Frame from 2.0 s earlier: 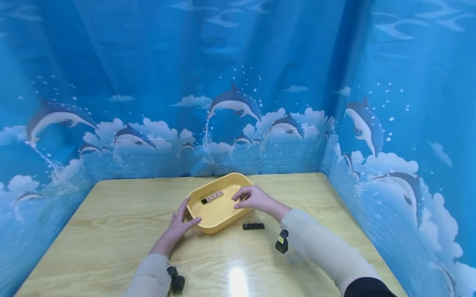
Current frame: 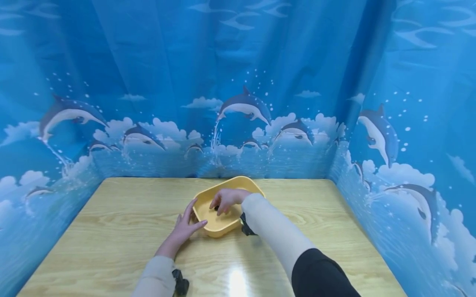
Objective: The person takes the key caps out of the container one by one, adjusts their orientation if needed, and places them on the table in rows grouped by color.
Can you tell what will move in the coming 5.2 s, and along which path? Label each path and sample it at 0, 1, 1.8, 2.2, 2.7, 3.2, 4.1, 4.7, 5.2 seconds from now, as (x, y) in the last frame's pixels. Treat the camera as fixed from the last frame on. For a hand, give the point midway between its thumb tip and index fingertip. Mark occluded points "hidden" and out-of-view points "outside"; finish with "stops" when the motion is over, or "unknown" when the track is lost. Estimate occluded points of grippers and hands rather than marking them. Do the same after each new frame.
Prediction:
black key cap: (216, 208) (225, 216) (240, 205) (252, 206) (265, 214) (269, 218) (273, 229) stops
right hand: (212, 213) (224, 220) (239, 211) (248, 211) (263, 217) (268, 220) (272, 231) stops

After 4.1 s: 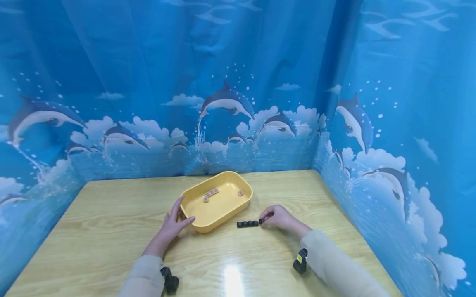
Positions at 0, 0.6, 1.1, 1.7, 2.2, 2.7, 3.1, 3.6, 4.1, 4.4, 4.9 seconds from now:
pink key cap: (240, 193) (240, 193) (240, 193) (240, 193) (240, 193) (240, 193) (240, 194) (240, 195) (241, 194) (244, 188) (250, 188)
right hand: (260, 223) (259, 225) (259, 224) (255, 203) (246, 189) (240, 191) (238, 195) (239, 197) (240, 195) (242, 189) (246, 188)

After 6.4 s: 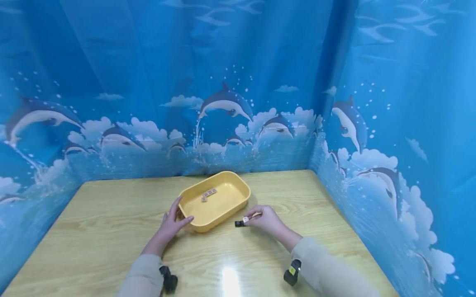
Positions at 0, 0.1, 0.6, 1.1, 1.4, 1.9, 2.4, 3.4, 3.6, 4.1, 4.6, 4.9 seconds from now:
pink key cap: (245, 219) (244, 222) (239, 230) stops
right hand: (244, 220) (243, 223) (238, 232) (236, 235) (236, 234) (237, 234) (238, 214) (208, 199) (205, 199) (202, 201) (203, 206) (207, 206)

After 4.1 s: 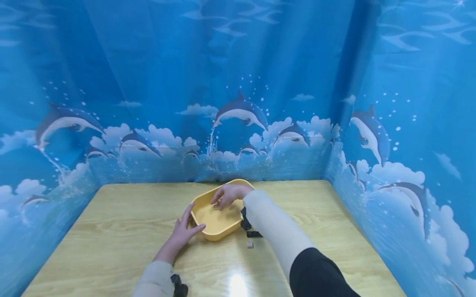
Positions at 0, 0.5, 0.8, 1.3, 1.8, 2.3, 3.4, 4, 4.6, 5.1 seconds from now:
pink key cap: (216, 207) (217, 209) (220, 211) (227, 209) (235, 207) (243, 210) (257, 233) (259, 242) stops
right hand: (214, 208) (215, 213) (219, 214) (226, 212) (233, 209) (241, 215) (255, 235) (257, 243) stops

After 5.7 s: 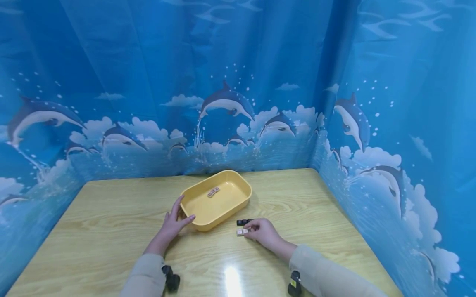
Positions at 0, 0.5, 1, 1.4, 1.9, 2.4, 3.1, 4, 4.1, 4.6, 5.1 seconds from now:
pink key cap: (210, 195) (210, 195) (210, 195) (210, 195) (210, 195) (210, 195) (210, 195) (220, 202) (222, 203) (232, 196) (240, 197)
right hand: (243, 233) (242, 231) (236, 215) (227, 200) (217, 195) (210, 193) (208, 199) (221, 205) (223, 206) (231, 199) (239, 199)

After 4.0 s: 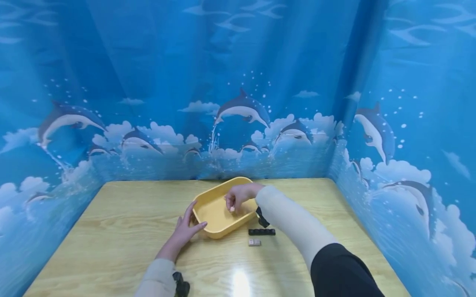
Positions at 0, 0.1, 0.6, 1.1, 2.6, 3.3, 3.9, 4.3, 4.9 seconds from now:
pink key cap: (232, 209) (234, 210) (244, 204) (253, 205) (266, 232) (264, 241) stops
right hand: (233, 212) (235, 213) (243, 206) (251, 207) (266, 233) (263, 243) stops

